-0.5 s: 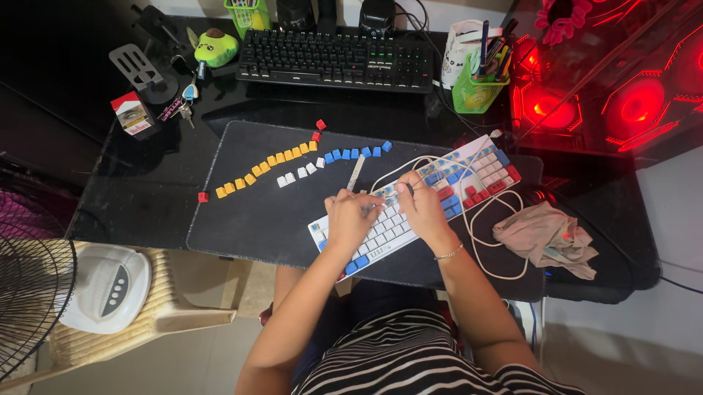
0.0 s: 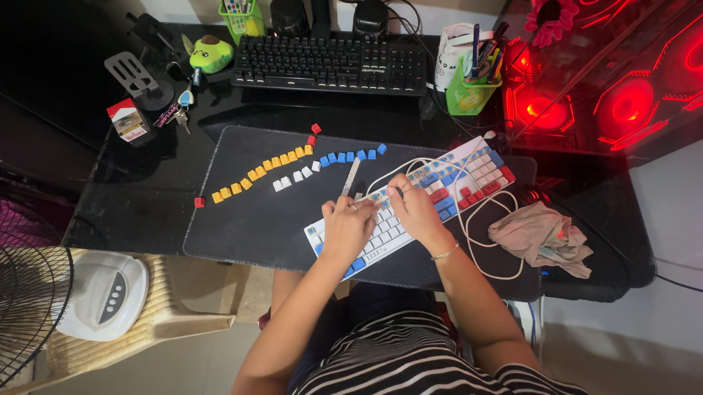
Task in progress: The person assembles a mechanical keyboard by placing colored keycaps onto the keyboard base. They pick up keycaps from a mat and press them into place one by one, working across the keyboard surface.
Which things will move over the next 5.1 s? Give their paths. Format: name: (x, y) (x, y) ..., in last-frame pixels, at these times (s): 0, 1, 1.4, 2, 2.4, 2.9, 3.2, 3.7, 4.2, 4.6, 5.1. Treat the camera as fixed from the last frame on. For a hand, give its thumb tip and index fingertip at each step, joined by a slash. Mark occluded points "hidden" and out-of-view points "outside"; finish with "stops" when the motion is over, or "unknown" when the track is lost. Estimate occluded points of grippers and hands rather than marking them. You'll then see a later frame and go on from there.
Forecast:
white keycap: (277, 185) (281, 177) (276, 179) (385, 201) (393, 200) (389, 201) (387, 201) stops
white keycap: (286, 182) (286, 182) (286, 182) (286, 182) (286, 182) (286, 182) (286, 182) (286, 182) (316, 183) (400, 197) hidden
left hand: (374, 215)/(377, 208) (288, 183)/(283, 170) (286, 182)/(279, 175) (386, 208)/(387, 199) (389, 206)/(389, 202) (386, 214)/(388, 204) (385, 215)/(391, 204) (317, 189)/(320, 181) (318, 188)/(316, 182) (399, 203)/(398, 197) (397, 203)/(398, 199)
right hand: (389, 189)/(392, 191) (385, 185)/(385, 190) (402, 186)/(402, 191) (412, 190)/(411, 193) (406, 188)/(406, 193) (393, 187)/(395, 187) (392, 195)/(396, 192) (407, 188)/(408, 190) (407, 189)/(407, 193) (421, 188)/(420, 192) (403, 183)/(406, 184)

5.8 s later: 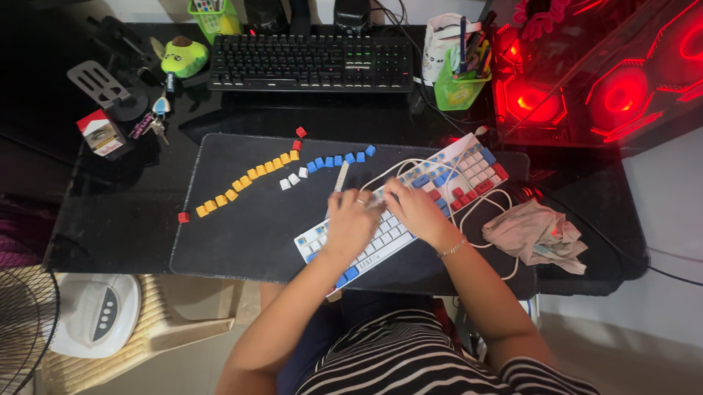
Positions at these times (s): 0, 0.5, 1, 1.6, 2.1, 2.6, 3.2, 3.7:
white keycap: (285, 184) (289, 183) (308, 188) (394, 198) hidden hidden (388, 199) hidden
white keycap: (293, 179) (293, 179) (293, 179) (293, 179) (293, 179) (293, 179) (289, 180) (400, 188)
left hand: (375, 218)/(382, 206) (299, 191)/(298, 181) (309, 190)/(304, 183) (394, 204)/(395, 197) (386, 213)/(390, 204) (390, 210)/(394, 197) (293, 181)/(289, 177) (400, 193)/(400, 184)
right hand: (386, 198)/(389, 193) (397, 197)/(397, 198) (407, 194)/(407, 197) (416, 189)/(416, 190) (392, 182)/(395, 181) (398, 193)/(399, 191) (401, 174)/(402, 177) (435, 165)/(430, 176)

